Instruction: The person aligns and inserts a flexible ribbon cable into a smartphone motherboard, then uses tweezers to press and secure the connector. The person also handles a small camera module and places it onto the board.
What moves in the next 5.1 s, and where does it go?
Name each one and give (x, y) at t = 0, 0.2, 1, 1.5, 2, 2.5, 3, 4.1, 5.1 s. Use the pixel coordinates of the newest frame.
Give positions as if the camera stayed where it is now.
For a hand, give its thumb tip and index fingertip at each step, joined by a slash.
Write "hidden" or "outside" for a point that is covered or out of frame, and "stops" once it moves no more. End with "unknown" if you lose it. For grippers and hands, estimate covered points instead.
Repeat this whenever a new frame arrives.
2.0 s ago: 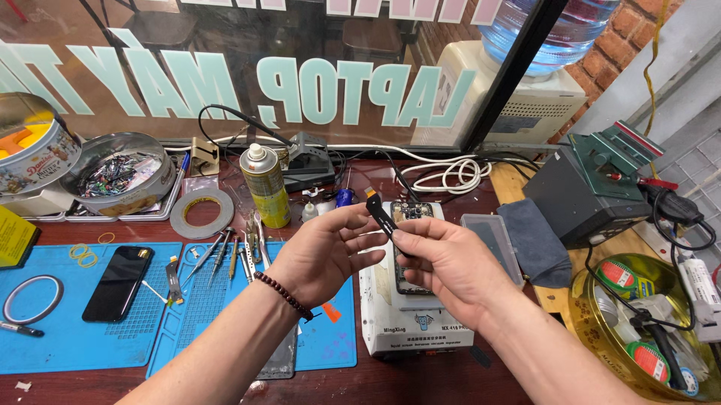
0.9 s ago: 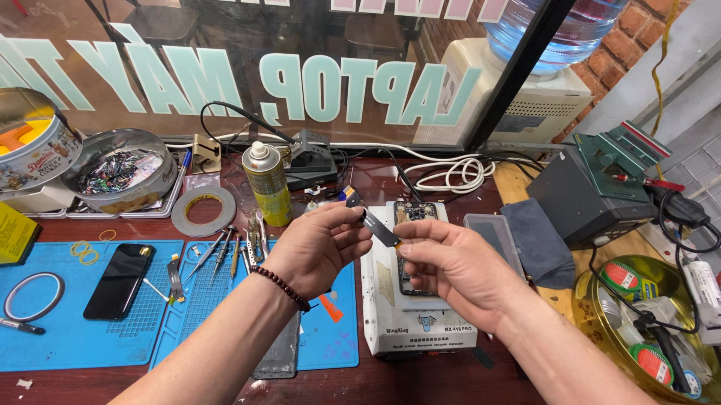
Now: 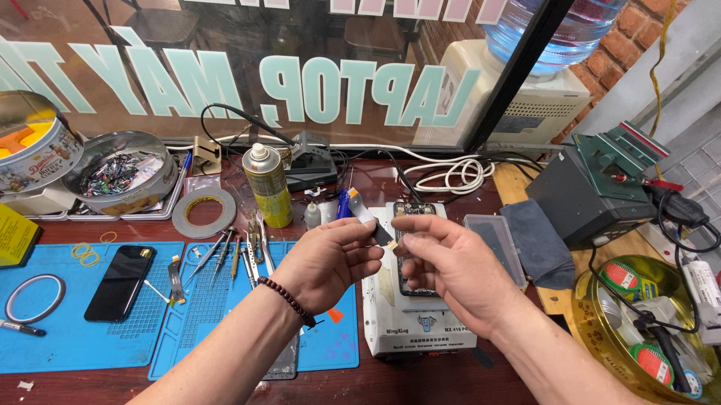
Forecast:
black ribbon flex cable: (373, 226) (376, 230) (402, 256) (402, 256) (395, 258) (398, 259) (392, 247) (419, 248) (421, 246)
left hand: (369, 222)/(367, 230) (373, 235)/(370, 231) (385, 242)/(403, 265) (387, 244)/(402, 268) (382, 251)/(389, 271) (386, 250)/(394, 271) (370, 240)/(383, 252) (421, 259)/(407, 235) (411, 270)/(398, 255)
right hand: (407, 242)/(392, 229) (394, 251)/(379, 239) (406, 237)/(400, 239) (408, 237)/(397, 240) (404, 246)/(392, 252) (409, 245)/(396, 251) (405, 236)/(395, 245) (431, 250)/(426, 252) (427, 249)/(421, 250)

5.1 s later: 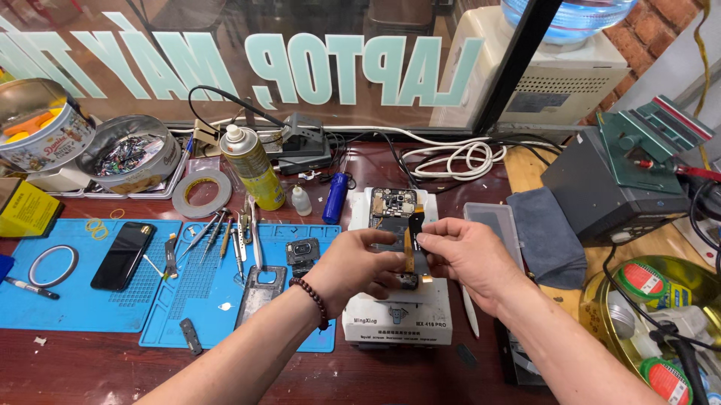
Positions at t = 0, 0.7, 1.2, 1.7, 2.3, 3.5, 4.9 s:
black ribbon flex cable: (417, 234) (358, 231) (349, 233) (340, 205) (369, 219) (379, 222) (378, 230)
gray ribbon flex cable: (170, 256) (170, 256) (188, 250) (177, 195) (211, 204) (256, 216) (273, 228)
left hand: (402, 259)/(395, 242) (228, 249)/(224, 252) (220, 263)/(204, 270) (271, 209)/(279, 210) (328, 207)/(339, 209) (343, 216)/(360, 212) (356, 230)/(372, 222)
right hand: (422, 237)/(418, 238) (359, 232)/(358, 223) (350, 233)/(352, 229) (340, 204)/(342, 201) (373, 217)/(368, 213) (383, 220)/(378, 217) (385, 229)/(380, 229)

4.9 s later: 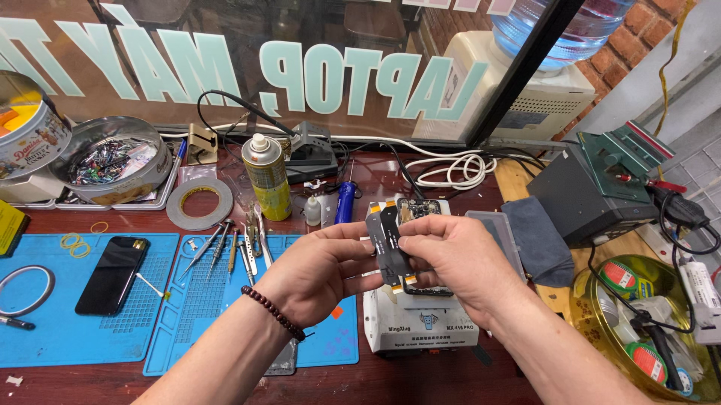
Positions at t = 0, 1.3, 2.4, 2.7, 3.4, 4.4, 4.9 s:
black ribbon flex cable: (394, 240) (391, 251) (348, 234) (351, 240) (405, 248) stops
gray ribbon flex cable: (382, 247) (384, 260) (187, 259) (184, 260) (175, 262) stops
left hand: (374, 240)/(387, 231) (381, 248)/(379, 239) (197, 255)/(197, 246) (209, 242)/(200, 232) (402, 246)/(398, 252) (405, 251)/(395, 250) (410, 253)/(400, 251)
right hand: (403, 239)/(394, 238) (388, 259)/(388, 244) (349, 243)/(345, 239) (349, 250)/(348, 246) (415, 253)/(414, 249) (424, 246)/(412, 228) (427, 246)/(414, 227)

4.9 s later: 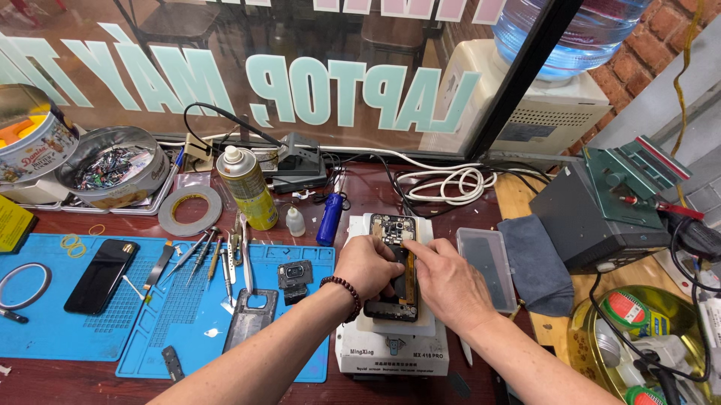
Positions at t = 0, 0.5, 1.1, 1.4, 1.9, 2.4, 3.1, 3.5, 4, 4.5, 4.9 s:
black ribbon flex cable: (400, 261) (399, 262) (398, 262) (398, 262) (396, 258) (398, 259) (399, 270) (398, 272) (383, 270) stops
small black cover strip with metal underside: (172, 363) (172, 363) (172, 363) (172, 363) (172, 363) (172, 363) (172, 363) (172, 363) (186, 363) (193, 362) (243, 311)
left hand: (402, 268)/(392, 265) (406, 267)/(395, 264) (407, 266)/(397, 263) (408, 265)/(398, 262) (406, 267)/(394, 265) (406, 272)/(394, 270) (388, 265)/(377, 261) (392, 265)/(382, 256) (303, 269)/(302, 268) (195, 347)/(179, 346) (236, 300)/(241, 291)
right hand: (419, 262)/(407, 241) (420, 261)/(410, 242) (423, 261)/(412, 241) (422, 261)/(412, 241) (422, 262)/(409, 242) (415, 263)/(408, 257) (417, 257)/(418, 242) (409, 283)/(408, 272) (403, 284)/(413, 267) (408, 285)/(422, 261) (410, 285)/(427, 267)

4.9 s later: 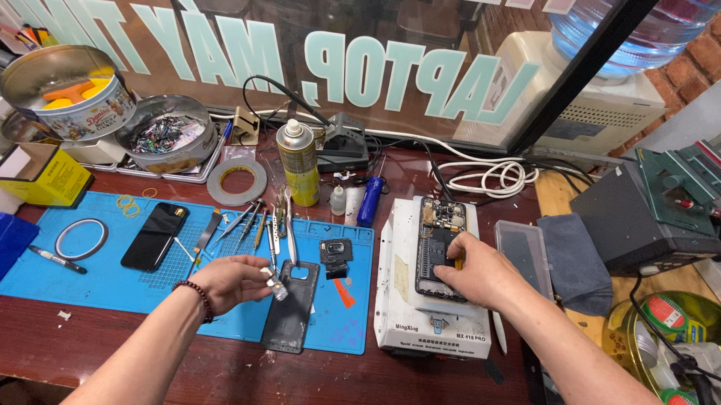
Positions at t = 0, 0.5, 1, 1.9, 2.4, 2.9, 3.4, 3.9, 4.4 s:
small black cover strip with metal underside: (274, 283) (299, 266) (243, 298) (250, 294) (256, 290) stops
left hand: (265, 273)/(268, 266) (289, 262)/(290, 251) (245, 279)/(242, 269) (364, 249)/(363, 243) (394, 253)/(393, 257) (275, 203)/(284, 206) (75, 228)/(87, 226) outside outside
right hand: (438, 273)/(456, 258) (435, 272)/(455, 270) (436, 272)/(458, 273) (501, 260)/(493, 264) (430, 248)/(417, 251) (272, 183)/(252, 210) (55, 205)/(41, 231) outside outside

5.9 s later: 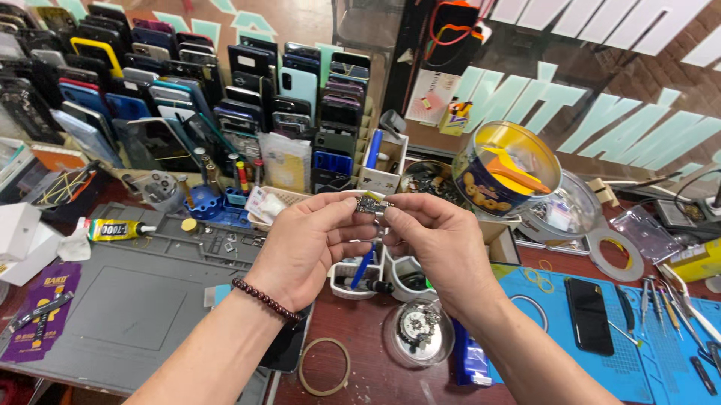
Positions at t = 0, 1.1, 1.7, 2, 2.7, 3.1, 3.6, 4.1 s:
small circuit board: (373, 205) (554, 250) (562, 252) (558, 252) (556, 253) (554, 254) (551, 253) (531, 267)
left hand: (346, 203)/(357, 200) (527, 242)/(533, 241) (539, 245)/(539, 239) (540, 247)/(532, 230) (545, 253)/(534, 229) (540, 255)/(533, 233) (536, 258)/(538, 238) (516, 269)/(516, 255)
right hand: (390, 212)/(382, 203) (579, 263)/(564, 250) (589, 268)/(572, 251) (581, 264)/(562, 243) (587, 264)/(568, 247) (584, 267)/(566, 249) (584, 269)/(563, 250) (557, 279)/(542, 264)

